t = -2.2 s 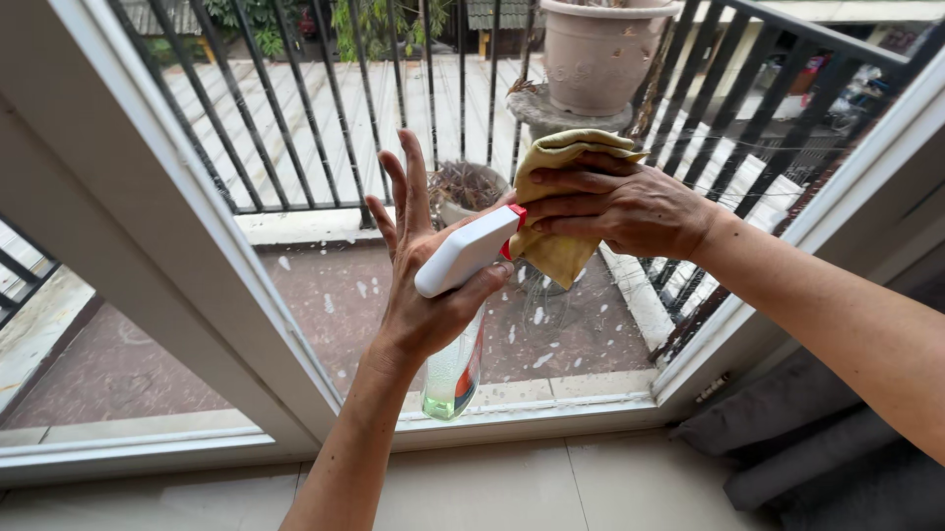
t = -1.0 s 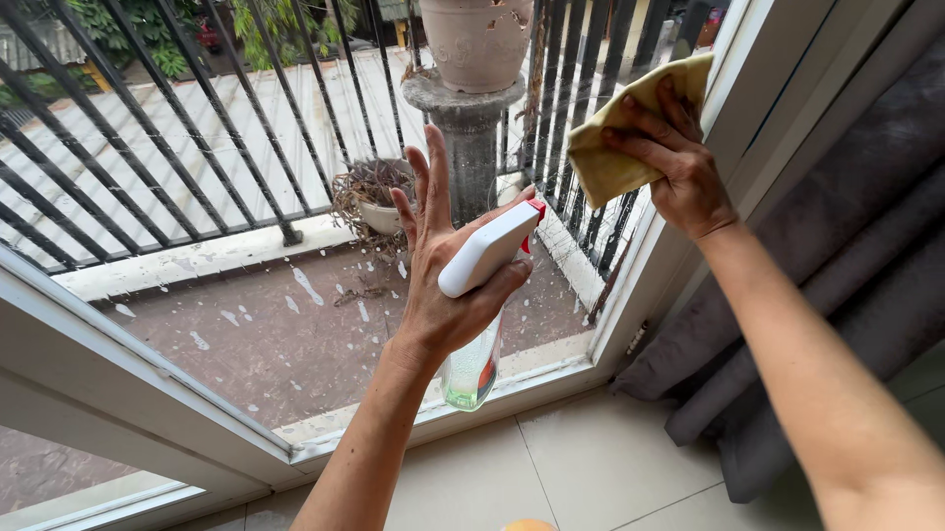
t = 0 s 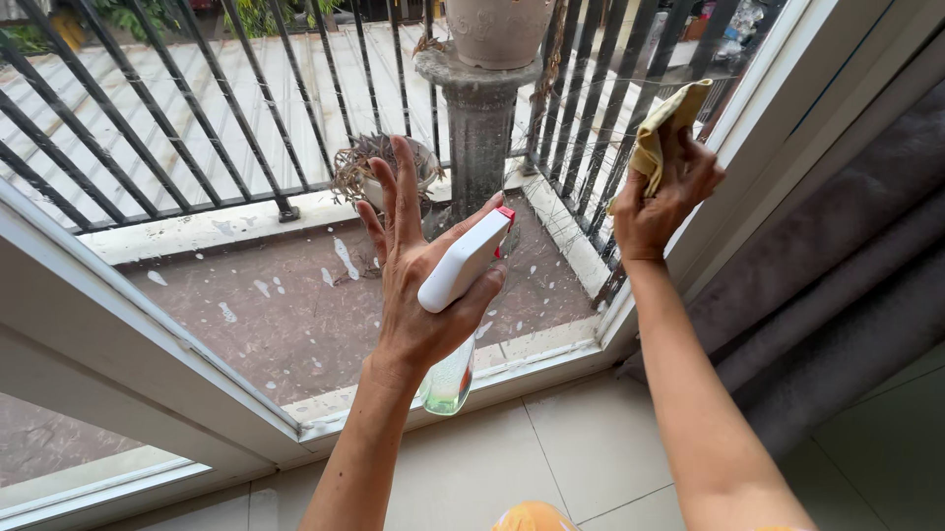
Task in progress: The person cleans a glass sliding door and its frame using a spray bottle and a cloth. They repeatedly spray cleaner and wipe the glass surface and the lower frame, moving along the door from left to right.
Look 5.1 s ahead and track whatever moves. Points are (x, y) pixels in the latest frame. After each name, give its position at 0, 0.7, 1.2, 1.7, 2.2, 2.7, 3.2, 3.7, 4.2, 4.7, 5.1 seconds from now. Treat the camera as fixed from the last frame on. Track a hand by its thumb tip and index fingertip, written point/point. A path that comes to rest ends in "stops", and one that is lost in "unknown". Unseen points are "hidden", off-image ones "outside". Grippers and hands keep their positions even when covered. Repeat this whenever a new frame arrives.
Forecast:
spray bottle with white head and red nozzle: (461, 279) (383, 296) (296, 312) (185, 368) (128, 385) (95, 413) (188, 397) (252, 387) (295, 378) (361, 359) (443, 332)
yellow cleaning cloth: (661, 142) (616, 147) (508, 156) (345, 197) (209, 209) (195, 243) (291, 303) (325, 291) (372, 266) (435, 256) (494, 249)
left hand: (502, 273)/(501, 217) (426, 292)/(419, 230) (342, 300)/(332, 238) (232, 352)/(208, 287) (168, 341)/(146, 309) (130, 361)/(120, 329) (213, 347)/(180, 324) (274, 341)/(234, 315) (316, 331)/(281, 309) (382, 320)/(352, 294) (461, 296)/(434, 271)
right hand: (636, 154)/(655, 130) (583, 163)/(624, 124) (478, 175)/(521, 128) (302, 225)/(351, 165) (172, 241)/(184, 174) (176, 282)/(128, 246) (297, 342)/(255, 339) (344, 332)/(353, 318) (399, 305)/(372, 309) (465, 294)/(423, 299) (525, 279)/(482, 287)

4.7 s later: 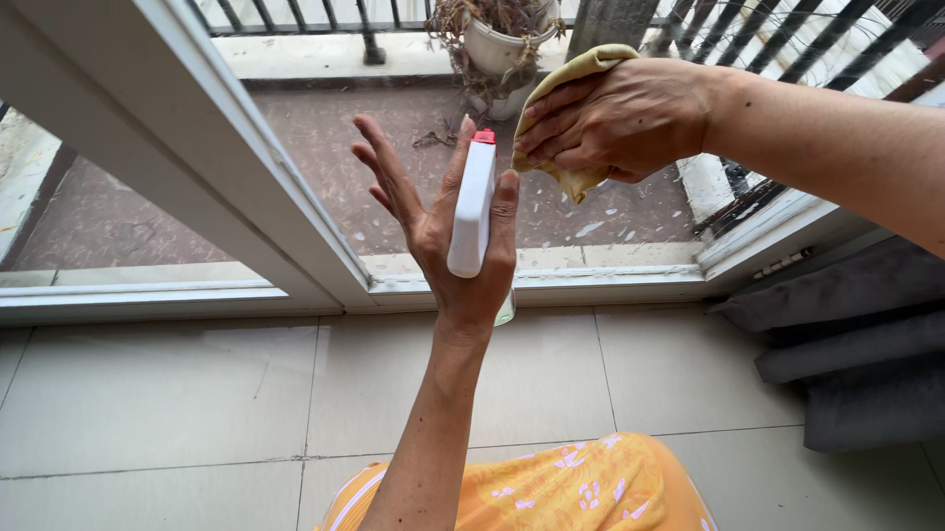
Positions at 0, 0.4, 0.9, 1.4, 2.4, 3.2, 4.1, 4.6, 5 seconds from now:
spray bottle with white head and red nozzle: (472, 220) (573, 211) (646, 208) (712, 211) (734, 215) (679, 229) (484, 239) (374, 242) (314, 253)
yellow cleaning cloth: (571, 115) (647, 123) (727, 134) (816, 133) outside (796, 197) (615, 187) (511, 188) (432, 189)
left hand: (507, 177)/(477, 134) (610, 170)/(583, 128) (691, 175)/(670, 124) (766, 182)/(753, 127) (795, 192)/(787, 135) (731, 209)/(719, 155) (523, 212)/(501, 168) (412, 207)/(385, 169) (347, 216)/(325, 180)
right hand: (596, 174)/(540, 170) (676, 172)/(614, 171) (749, 182)/(681, 182) (833, 175)/(751, 180) outside (770, 210)/(799, 173) (567, 201)/(625, 171) (467, 198)/(514, 167) (395, 203)/(429, 168)

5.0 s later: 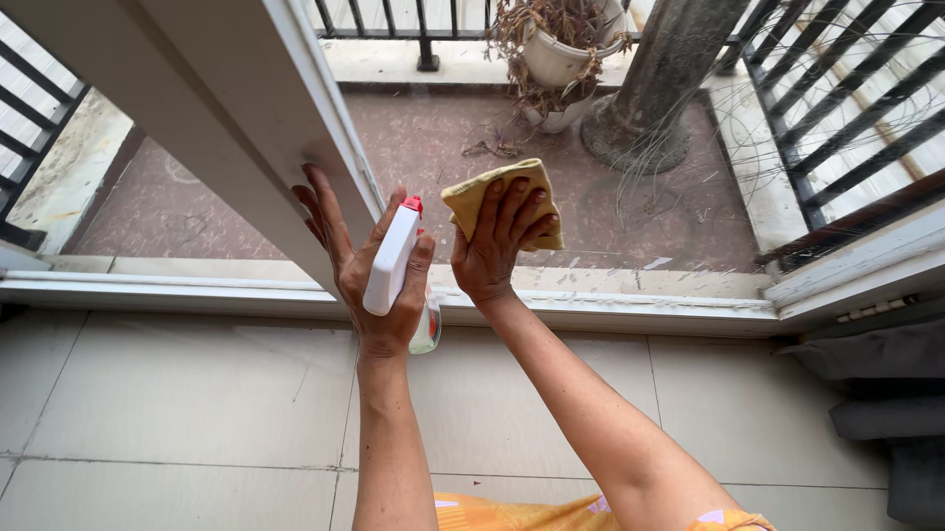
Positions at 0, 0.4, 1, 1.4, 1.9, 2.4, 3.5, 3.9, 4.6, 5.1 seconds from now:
spray bottle with white head and red nozzle: (393, 270) (348, 277) (394, 281) (473, 285) (556, 294) (652, 312) (745, 323) (704, 343) (654, 352) (614, 342)
yellow cleaning cloth: (502, 205) (434, 213) (466, 243) (518, 246) (604, 256) (683, 261) (821, 289) (747, 310) (676, 315) (636, 327)
left hand: (430, 233)/(410, 194) (369, 236)/(340, 205) (407, 236)/(371, 209) (492, 245)/(455, 216) (582, 263)/(553, 226) (685, 291)/(667, 247) (788, 316)/(776, 267) (751, 338)/(747, 288) (694, 356)/(698, 305) (663, 324)/(650, 280)
right hand: (460, 217)/(502, 183) (414, 233)/(400, 197) (466, 264)/(426, 251) (521, 271)/(487, 264) (612, 281)/(567, 273) (683, 287)/(641, 280) (819, 315)/(797, 307) (763, 312)/(752, 297) (692, 292)/(676, 277) (639, 329)/(620, 281)

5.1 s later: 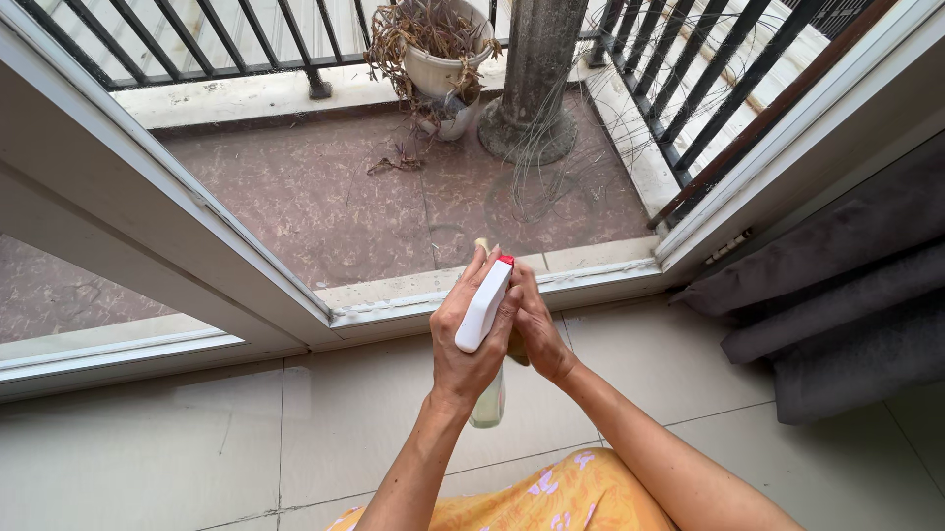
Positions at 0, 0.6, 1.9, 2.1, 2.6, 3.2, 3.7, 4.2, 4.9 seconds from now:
spray bottle with white head and red nozzle: (481, 319) (365, 308) (475, 254) (513, 238) (571, 231) (597, 251) (577, 279) (561, 291) (492, 313)
yellow cleaning cloth: (506, 302) (425, 241) (515, 66) (621, 48) (755, 75) (739, 161) (683, 214) (635, 260) (622, 292)
left hand: (519, 294)/(503, 257) (393, 274)/(350, 229) (517, 226)/(481, 182) (559, 213)/(524, 168) (612, 209)/(594, 162) (639, 238)/(621, 193) (611, 267)/(597, 227) (593, 280)/(581, 242) (524, 300)/(510, 266)
right hand: (514, 304)/(495, 264) (397, 264)/(389, 233) (486, 124)/(504, 72) (558, 100)/(617, 43) (680, 104)/(763, 84) (706, 160)/(759, 164) (669, 206)/(704, 220) (652, 247)/(663, 262) (631, 278)/(659, 284)

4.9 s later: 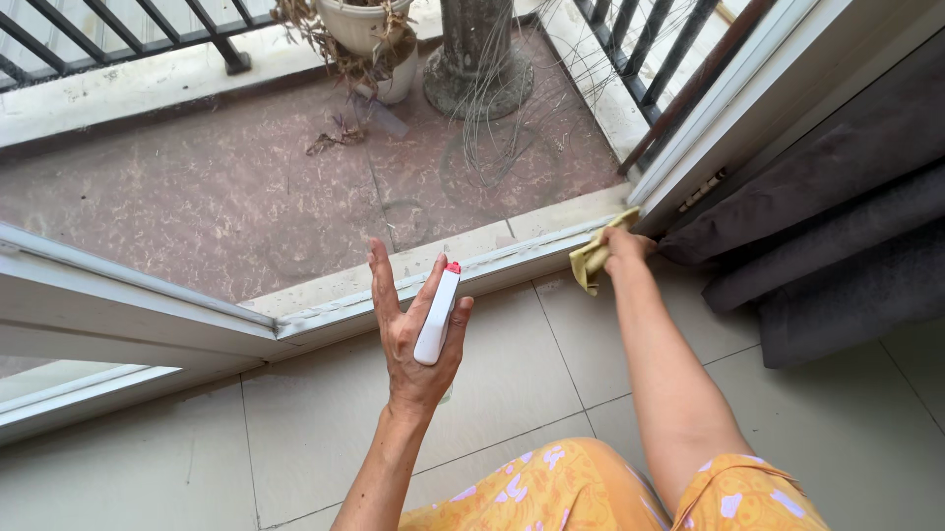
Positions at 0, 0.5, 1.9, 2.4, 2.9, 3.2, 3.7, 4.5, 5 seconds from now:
spray bottle with white head and red nozzle: (436, 320) (443, 317) (338, 343) (298, 357) (246, 375) (219, 387) (195, 394) (172, 391) (166, 392)
yellow cleaning cloth: (600, 251) (642, 211) (511, 252) (453, 271) (389, 290) (347, 299) (304, 324) (307, 312) (292, 281)
left hand: (471, 299)/(450, 261) (479, 298)/(458, 256) (374, 324)/(356, 286) (330, 333)/(306, 298) (279, 348)/(244, 315) (249, 357)/(211, 323) (219, 359)/(181, 327) (186, 354)/(147, 326) (179, 356)/(139, 330)
right hand: (607, 235)/(638, 237) (636, 213)/(667, 201) (507, 253)/(517, 238) (446, 269)/(460, 255) (387, 285)/(399, 282) (354, 297)/(360, 291) (325, 320)/(307, 300) (322, 330)/(308, 292) (304, 301)/(251, 301)

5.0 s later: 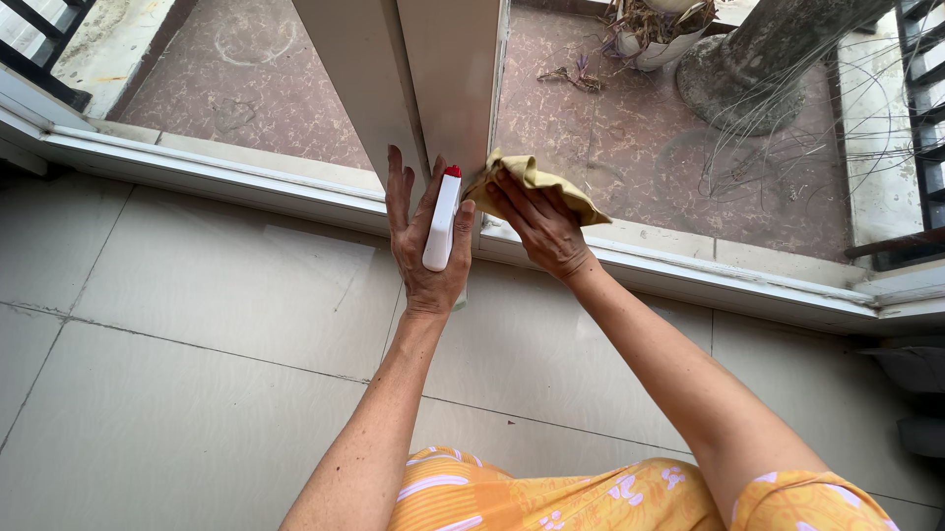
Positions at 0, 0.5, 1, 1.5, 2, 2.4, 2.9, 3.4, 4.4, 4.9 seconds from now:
spray bottle with white head and red nozzle: (440, 229) (462, 232) (487, 232) (518, 234) (580, 255) (632, 276) (643, 281) (630, 280) (697, 325) (727, 347)
yellow cleaning cloth: (532, 189) (533, 222) (538, 238) (574, 254) (681, 280) (770, 305) (846, 331) (852, 353) (742, 287) (736, 286)
left hand: (471, 203)/(447, 162) (490, 206)/(462, 171) (516, 213)/(485, 177) (549, 217)/(521, 176) (618, 248)/(600, 199) (674, 278)/(666, 227) (684, 286)/(678, 235) (673, 283)/(664, 234) (734, 343)/(749, 296) (777, 363)/(789, 317)
right hand: (526, 212)/(491, 188) (517, 242)/(485, 225) (509, 263)/(487, 247) (564, 270)/(534, 243) (665, 291)/(637, 263) (760, 316)/(732, 284) (830, 331)/(819, 298) (883, 350)/(880, 329) (755, 291)/(742, 264) (762, 317)/(724, 281)

